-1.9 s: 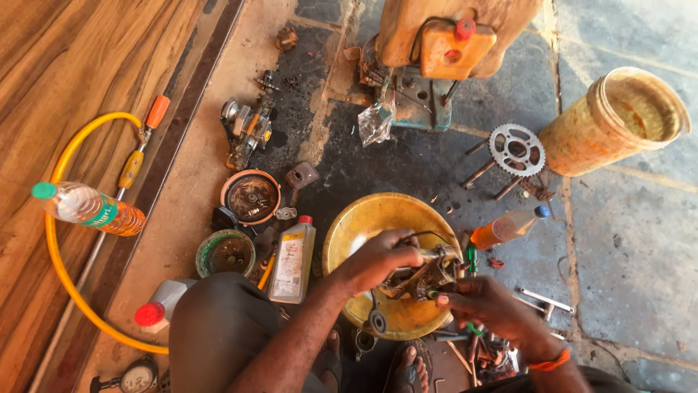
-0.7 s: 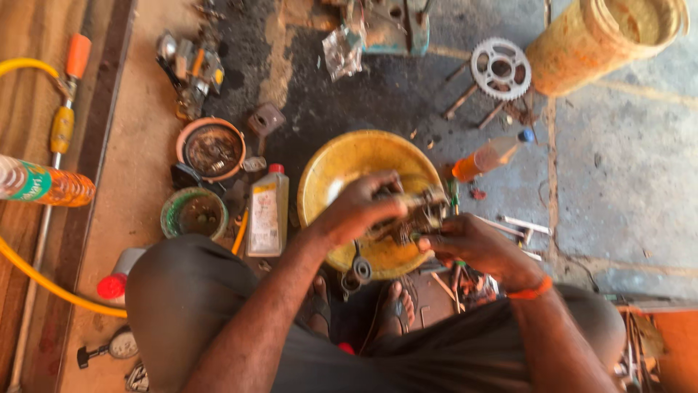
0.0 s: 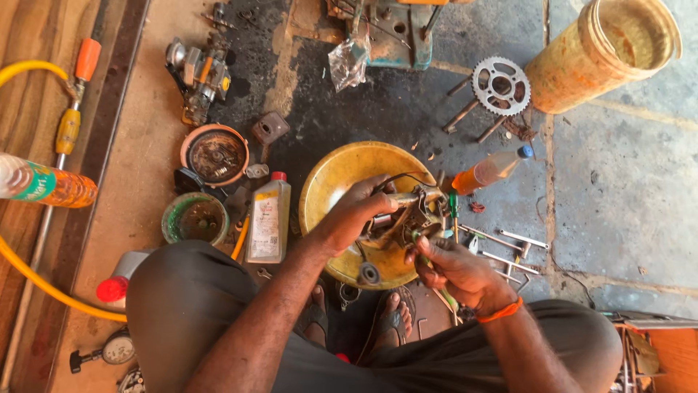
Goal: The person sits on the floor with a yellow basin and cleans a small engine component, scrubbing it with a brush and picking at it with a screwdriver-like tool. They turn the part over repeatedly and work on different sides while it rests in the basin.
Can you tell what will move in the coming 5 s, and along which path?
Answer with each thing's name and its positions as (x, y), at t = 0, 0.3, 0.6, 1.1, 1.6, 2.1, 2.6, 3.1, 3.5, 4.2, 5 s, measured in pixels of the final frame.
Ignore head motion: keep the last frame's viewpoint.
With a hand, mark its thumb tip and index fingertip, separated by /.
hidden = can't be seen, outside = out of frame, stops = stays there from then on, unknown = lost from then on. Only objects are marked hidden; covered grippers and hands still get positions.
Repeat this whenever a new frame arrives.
finned metal engine casing with ignition wire: (406, 216) (413, 223) (407, 218) (399, 212) (389, 216) (386, 210) (392, 231) (391, 203) stops
green toothbrush: (431, 270) (436, 253) (424, 265) (425, 257) (463, 225) (453, 216) (441, 229) (431, 225) (430, 243) (423, 234) (426, 225)
left hand: (394, 200)/(396, 198) (399, 214)/(396, 206) (395, 205)/(394, 200) (390, 196)/(394, 195) (364, 180)/(383, 194) (353, 179)/(373, 189) (372, 176)/(390, 194) (388, 181)/(400, 195) (382, 194)/(399, 190) (383, 203)/(393, 183) (384, 194)/(405, 193)
right hand: (423, 241)/(410, 262) (423, 248)/(426, 262) (417, 240)/(404, 261) (416, 236)/(405, 257) (464, 223)/(447, 236) (444, 213)/(440, 214) (434, 222)/(431, 201) (425, 216)/(417, 221) (426, 216)/(427, 227) (418, 223)/(422, 234) (420, 216)/(426, 226)

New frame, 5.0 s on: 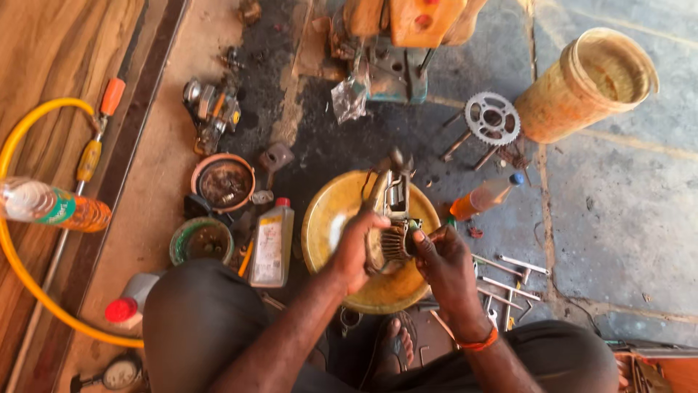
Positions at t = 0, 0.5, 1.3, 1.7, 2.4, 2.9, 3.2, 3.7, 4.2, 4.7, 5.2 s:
finned metal engine casing with ignition wire: (390, 224) (391, 230) (397, 228) (390, 224) (379, 230) (387, 235) (383, 236) (385, 233) (381, 234) stops
green toothbrush: (425, 249) (423, 258) (431, 245) (425, 258) (414, 262) (423, 259) (419, 254) (417, 251) (413, 250) (411, 253) (407, 262)
left hand: (384, 219)/(404, 217) (383, 219)/(404, 227) (387, 219)/(391, 211) (392, 223)/(399, 217) (385, 212)/(384, 201) (398, 221)/(390, 207) (391, 215)/(388, 210) (386, 213)/(388, 212) (378, 218)/(379, 211) (380, 216)/(381, 211) (373, 213)/(377, 214)
right hand: (419, 240)/(425, 251) (417, 251)/(423, 261) (427, 239)/(433, 251) (414, 245)/(419, 250) (404, 254)/(413, 262) (415, 255)/(420, 260) (411, 250)/(420, 255) (409, 248)/(419, 252) (405, 243)/(413, 259) (402, 244)/(412, 260) (400, 255)/(407, 267)

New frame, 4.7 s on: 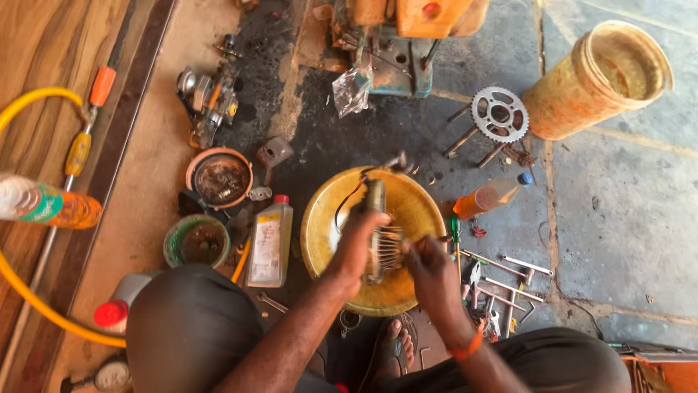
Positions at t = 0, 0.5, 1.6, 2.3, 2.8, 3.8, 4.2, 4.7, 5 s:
finned metal engine casing with ignition wire: (382, 236) (377, 235) (357, 212) (370, 218) (380, 226) (380, 236) (374, 224) (367, 213) (366, 206)
green toothbrush: (413, 253) (408, 262) hidden (408, 246) (415, 244) (405, 248) (417, 239) (386, 258) (384, 266)
left hand: (382, 217)/(383, 210) (375, 213)/(379, 213) (344, 185)/(364, 194) (369, 196)/(378, 199) (381, 211)/(381, 199) (382, 221)/(384, 209) (376, 215)/(374, 187) (353, 195)/(382, 189) (340, 181)/(379, 179)
right hand: (404, 245)/(414, 261) (402, 255)/(408, 267) (375, 231)/(383, 232) (406, 238)/(405, 248) (403, 235)/(405, 248) (398, 236)/(406, 250) (411, 232)/(406, 245) (372, 256)/(382, 253) (376, 283)/(384, 274)

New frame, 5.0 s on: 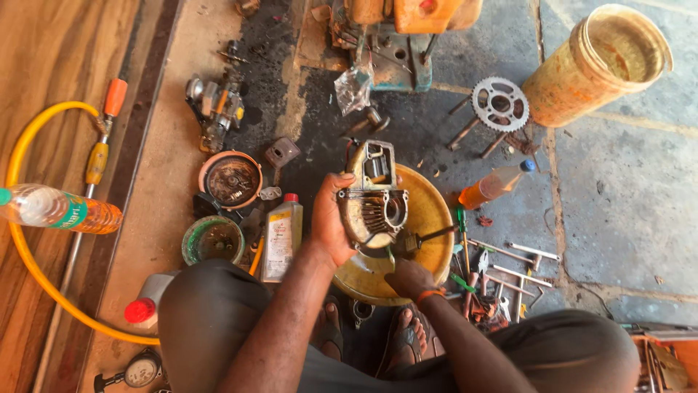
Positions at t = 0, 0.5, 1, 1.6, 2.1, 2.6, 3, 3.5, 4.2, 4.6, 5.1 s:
finned metal engine casing with ignition wire: (373, 199) (379, 200) (394, 215) (389, 218) (398, 224) (390, 222) (391, 219) (387, 218) (383, 220) (377, 215) (384, 206)
green toothbrush: (393, 259) (436, 232) (411, 261) (407, 266) (404, 253) (420, 249) (425, 244) (416, 249) (402, 253) (423, 237) (416, 237)
left hand: (347, 176)/(385, 172) (366, 176)/(381, 180) (387, 191)/(397, 198) (382, 195)/(390, 200) (388, 198)/(398, 208) (387, 200)/(390, 204) (388, 201)/(386, 197) (383, 201)/(375, 191) (377, 198)/(377, 199) (362, 189)/(370, 192) (370, 180)/(386, 190)
right hand: (386, 276)/(394, 267) (447, 251)/(433, 257) (417, 266)/(419, 268) (412, 271)/(414, 276) (418, 266)/(419, 276) (428, 267)/(433, 277) (431, 264)/(436, 272) (422, 261)/(422, 272) (415, 263)/(414, 268) (429, 241)/(422, 255) (383, 238)/(382, 239)

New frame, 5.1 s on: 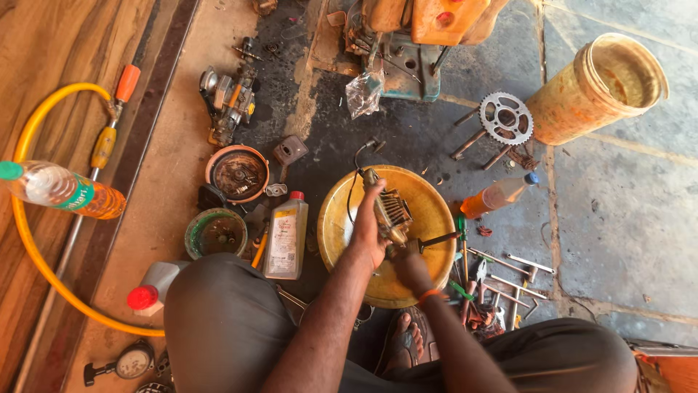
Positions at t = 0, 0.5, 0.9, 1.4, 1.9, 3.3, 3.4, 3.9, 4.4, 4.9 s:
finned metal engine casing with ignition wire: (388, 210) (399, 220) (395, 217) (398, 220) (398, 219) (397, 215) (398, 219) (392, 217) (388, 214) (383, 215)
green toothbrush: (417, 243) (410, 242) (415, 241) (408, 247) (409, 251) (424, 243) (408, 249) (426, 239) (427, 232) (429, 226)
left hand: (377, 183)/(390, 194) (395, 191)/(403, 202) (394, 191)/(400, 197) (398, 194)/(405, 205) (402, 195)/(407, 205) (399, 193)/(405, 203) (401, 193)/(408, 206) (392, 193)/(394, 200) (386, 188)/(387, 192) (374, 183)/(383, 191)
right hand: (383, 242)/(382, 243) (416, 248)/(409, 266) (418, 249)/(418, 254) (416, 253)/(407, 267) (416, 260)/(406, 264) (426, 252)/(429, 255) (413, 254)/(408, 262) (430, 246)/(431, 245) (388, 257)/(393, 250) (434, 238)/(422, 251)

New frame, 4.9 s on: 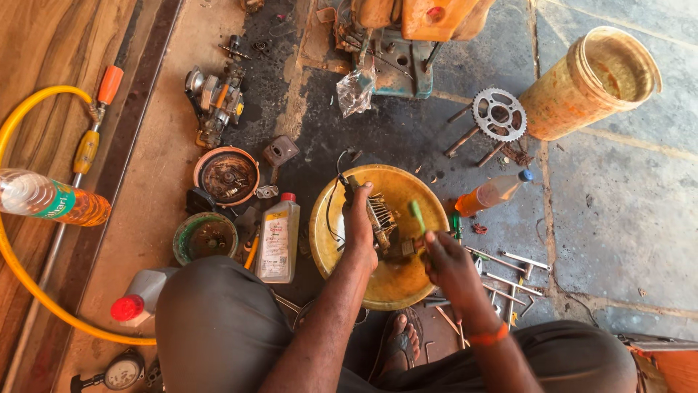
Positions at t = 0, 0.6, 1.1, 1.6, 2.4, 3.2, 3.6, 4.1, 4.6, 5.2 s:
finned metal engine casing with ignition wire: (376, 216) (394, 234) (383, 227) (385, 222) (384, 214) (385, 220) (397, 226) (401, 231) (403, 235) (407, 240)
green toothbrush: (423, 226) (415, 238) (411, 247) (412, 249) hidden (409, 240) (417, 236) (427, 248) (431, 255) (431, 257)
left hand: (367, 184)/(377, 191) (381, 198)/(390, 210) (373, 200)/(377, 206) (372, 193)/(381, 201) (377, 187)/(385, 189) (400, 210)/(374, 198) (404, 211)/(389, 203) (414, 219)/(409, 213) (421, 230)/(417, 213) (426, 234)/(423, 213)
right hand: (429, 237)/(417, 251) (417, 254)/(420, 262) (415, 257)/(418, 256) (416, 257)/(420, 258) (382, 258)/(392, 238) (414, 251)/(413, 252) (422, 252)/(423, 256) (432, 262)/(433, 265) (442, 267)/(441, 266) (444, 264)/(439, 267)

